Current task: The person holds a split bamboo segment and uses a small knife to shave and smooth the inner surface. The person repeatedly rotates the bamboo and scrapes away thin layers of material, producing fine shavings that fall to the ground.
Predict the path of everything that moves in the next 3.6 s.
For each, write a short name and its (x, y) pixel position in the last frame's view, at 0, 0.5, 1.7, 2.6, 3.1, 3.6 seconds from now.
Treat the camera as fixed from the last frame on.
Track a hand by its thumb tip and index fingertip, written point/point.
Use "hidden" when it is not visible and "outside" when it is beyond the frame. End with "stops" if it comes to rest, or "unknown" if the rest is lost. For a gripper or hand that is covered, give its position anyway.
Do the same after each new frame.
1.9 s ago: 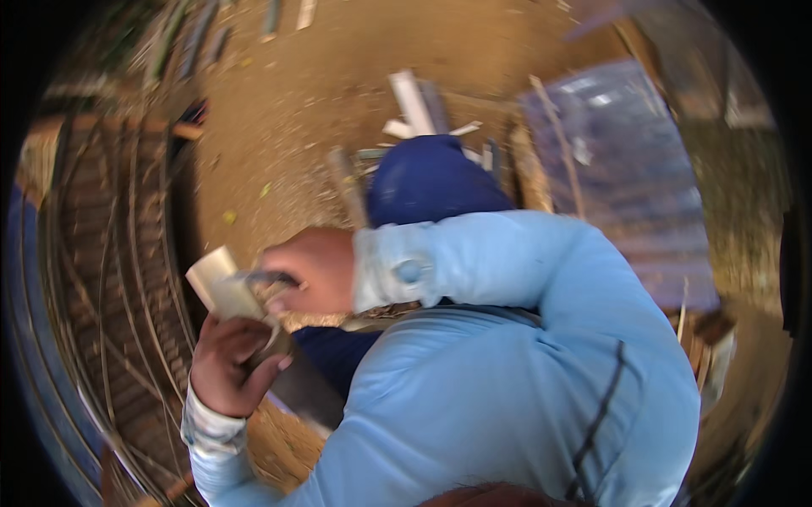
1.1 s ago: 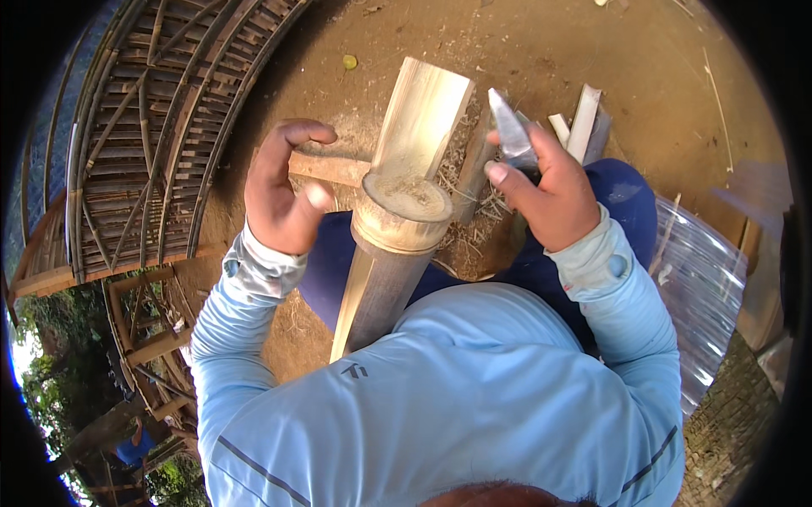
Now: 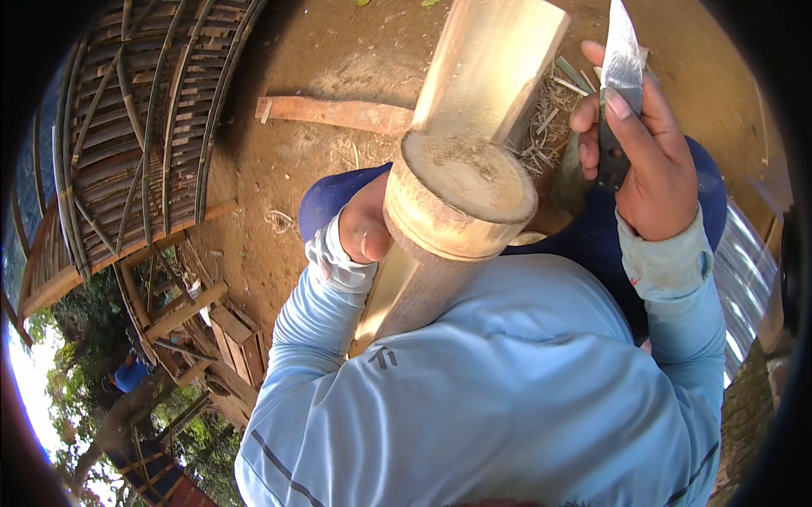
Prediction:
split bamboo segment: (457, 196) (450, 193) (444, 202) (452, 201) (444, 185) (440, 184)
small knife with black handle: (619, 95) (658, 108) (623, 124) (568, 120) (546, 86) (510, 120)
left hand: (318, 257)/(456, 157) (431, 337)/(405, 191) (414, 328)/(418, 202) (413, 321)/(439, 187) (401, 311)/(434, 186) (391, 311)/(430, 192)
right hand: (618, 93)/(585, 51) (652, 108)/(620, 55) (655, 122)/(583, 95) (581, 140)/(584, 131) (549, 106)/(571, 108) (527, 134)/(549, 134)

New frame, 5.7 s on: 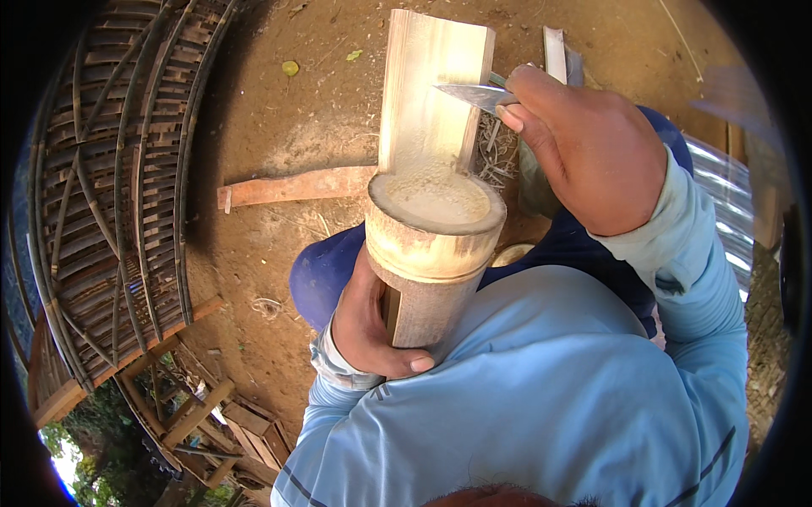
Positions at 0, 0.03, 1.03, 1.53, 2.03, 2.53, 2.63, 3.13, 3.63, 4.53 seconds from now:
split bamboo segment: (434, 218) (436, 218) (441, 237) (444, 238) (444, 239) (444, 240) (446, 244) (436, 244) (422, 238) (419, 242)
small knife with black handle: (492, 99) (494, 99) (497, 128) (497, 134) (497, 131) (486, 189) (489, 192) (493, 181) (484, 127) (482, 176)
left hand: (432, 363)/(405, 221) (433, 364)/(404, 219) (448, 371)/(396, 231) (450, 369)/(395, 232) (449, 379)/(397, 234) (450, 375)/(394, 234) (451, 377)/(397, 237) (431, 385)/(397, 239) (417, 379)/(398, 234) (404, 379)/(404, 240)
right hand: (516, 115)/(534, 106) (515, 116)/(533, 106) (520, 150)/(535, 137) (511, 157)/(532, 146) (519, 156)/(532, 147) (515, 196)/(519, 184) (516, 204)/(517, 192) (511, 187)/(523, 176) (505, 146)/(518, 136) (504, 191)/(517, 179)

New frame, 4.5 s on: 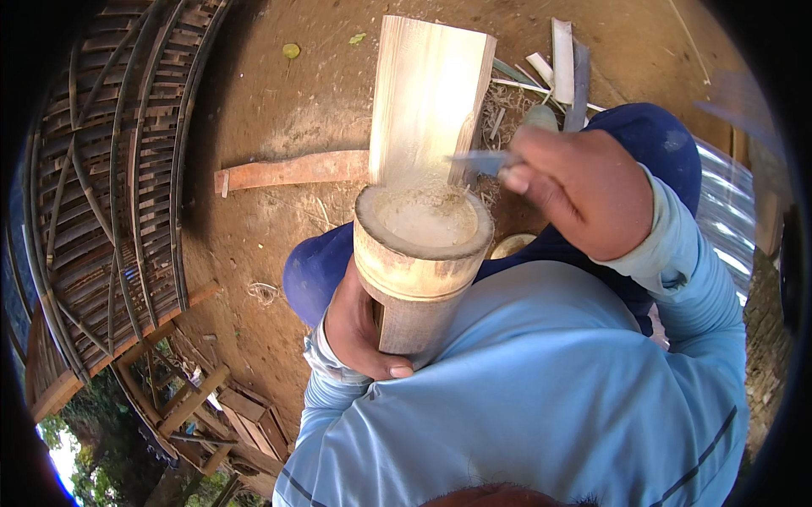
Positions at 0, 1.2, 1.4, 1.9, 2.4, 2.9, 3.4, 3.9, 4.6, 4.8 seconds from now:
split bamboo segment: (422, 228) (410, 228) (411, 229) (413, 232) (420, 229) (425, 230) (427, 231) (419, 233) (401, 233) (402, 234)
small knife with black handle: (492, 162) (485, 164) (485, 192) (493, 130) (480, 146) (482, 186) (481, 153) (487, 174) (480, 144) (476, 161)
left hand: (406, 370)/(407, 226) (387, 376)/(412, 232) (389, 378)/(415, 233) (390, 379)/(413, 235) (404, 368)/(407, 238) (407, 374)/(407, 225) (414, 378)/(399, 221) (393, 379)/(411, 232) (367, 369)/(406, 245) (366, 369)/(407, 244)
right hand: (515, 179)/(528, 167) (504, 185)/(520, 176) (514, 204)/(524, 195) (521, 151)/(537, 142) (506, 165)/(524, 156) (528, 201)/(531, 181) (514, 176)/(523, 164) (519, 190)/(534, 177) (491, 163)/(508, 155) (490, 193)/(504, 181)

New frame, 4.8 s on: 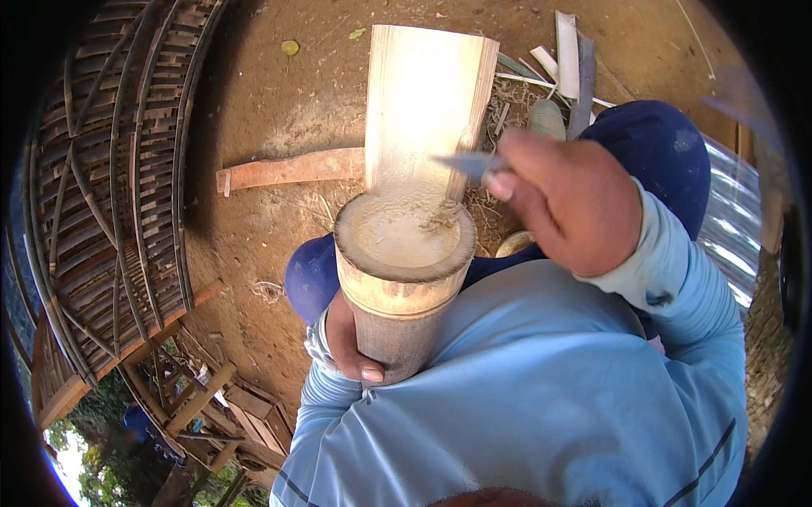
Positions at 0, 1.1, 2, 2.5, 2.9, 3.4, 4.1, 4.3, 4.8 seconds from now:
split bamboo segment: (406, 238) (403, 239) (413, 238) (417, 239) (418, 241) (427, 249) stops
small knife with black handle: (482, 166) (486, 160) (493, 125) (491, 169) (493, 204) (519, 170) (490, 196) (480, 203) (503, 133)
left hand: (370, 376)/(411, 248) (358, 377)/(414, 255) (372, 382)/(420, 255) (385, 381)/(420, 247) (386, 383)/(420, 253) (394, 391)/(425, 255) (413, 380)/(416, 245) (420, 387)/(412, 235) (436, 391)/(390, 232)
right hand: (496, 200)/(511, 187) (504, 179)/(524, 175) (523, 148)/(534, 137) (518, 192)/(530, 182) (524, 224)/(532, 209) (552, 189)/(564, 177) (519, 214)/(525, 197) (540, 209)/(525, 191) (523, 148)/(542, 148)

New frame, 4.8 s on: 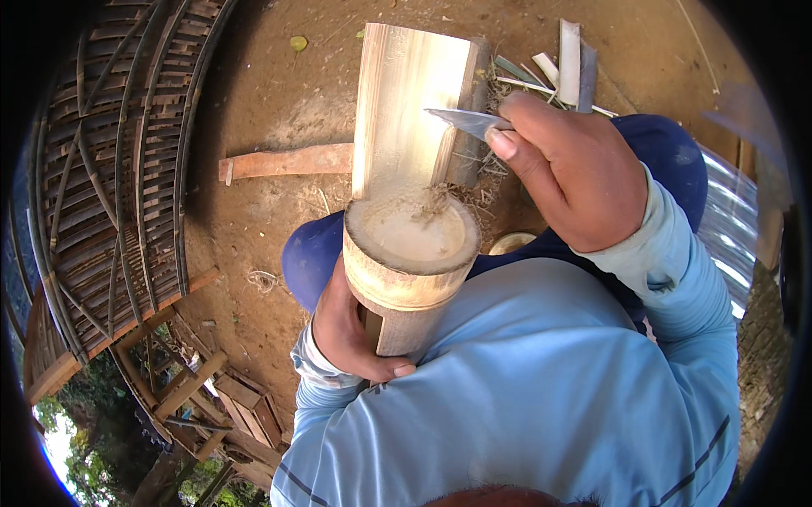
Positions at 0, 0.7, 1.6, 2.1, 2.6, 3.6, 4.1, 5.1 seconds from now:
split bamboo segment: (411, 233) (413, 230) (402, 228) (383, 224) (364, 222) (409, 230) (409, 237) (414, 232)
small knife with black handle: (485, 125) (463, 182) (511, 129) (475, 129) (440, 126) (471, 142) (405, 182) (516, 197)
left hand: (413, 373)/(379, 219) (412, 368)/(380, 215) (395, 383)/(360, 191) (391, 347)/(358, 195) (345, 342)/(394, 228) (429, 338)/(344, 188) (434, 335)/(345, 185) (379, 363)/(400, 187)
right hand: (502, 140)/(522, 141) (494, 196)/(502, 184) (501, 154)/(496, 140) (486, 144)/(492, 142) (456, 143)/(473, 143) (445, 221)/(459, 174) (444, 193)/(456, 169) (543, 210)/(507, 182)

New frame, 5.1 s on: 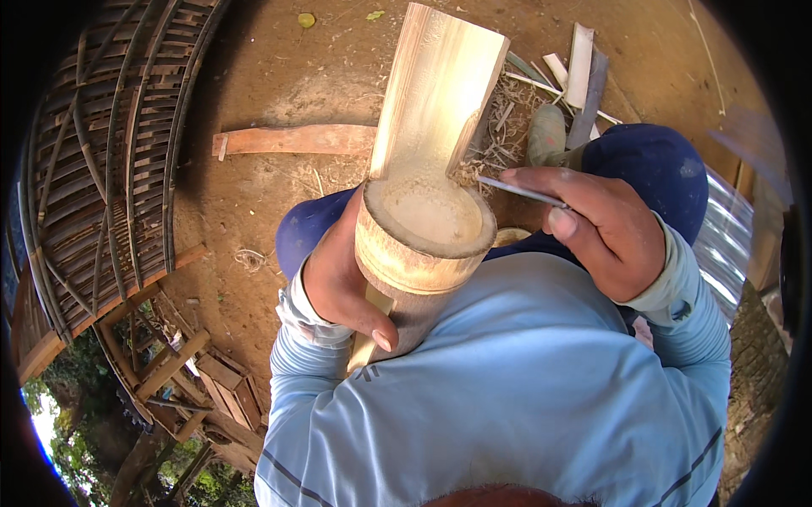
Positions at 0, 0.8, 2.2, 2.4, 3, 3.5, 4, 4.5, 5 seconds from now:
small knife with black handle: (533, 195) (481, 193) (504, 110) (542, 96) (475, 197) (459, 192) (439, 183) (494, 105) (537, 133)
left hand: (385, 356)/(410, 173) (409, 353)/(450, 183) (378, 366)/(440, 185) (348, 381)/(421, 196) (380, 374)/(444, 195) (390, 345)/(463, 191) (387, 346)/(455, 196) (381, 356)/(454, 191) (365, 363)/(443, 204)
right hand: (560, 211)/(524, 179) (501, 198)/(525, 203) (456, 168)/(476, 167) (518, 134)/(500, 153) (498, 196)/(525, 203) (481, 190)/(511, 205) (466, 184)/(496, 198) (445, 177)/(465, 173) (519, 157)/(510, 143)

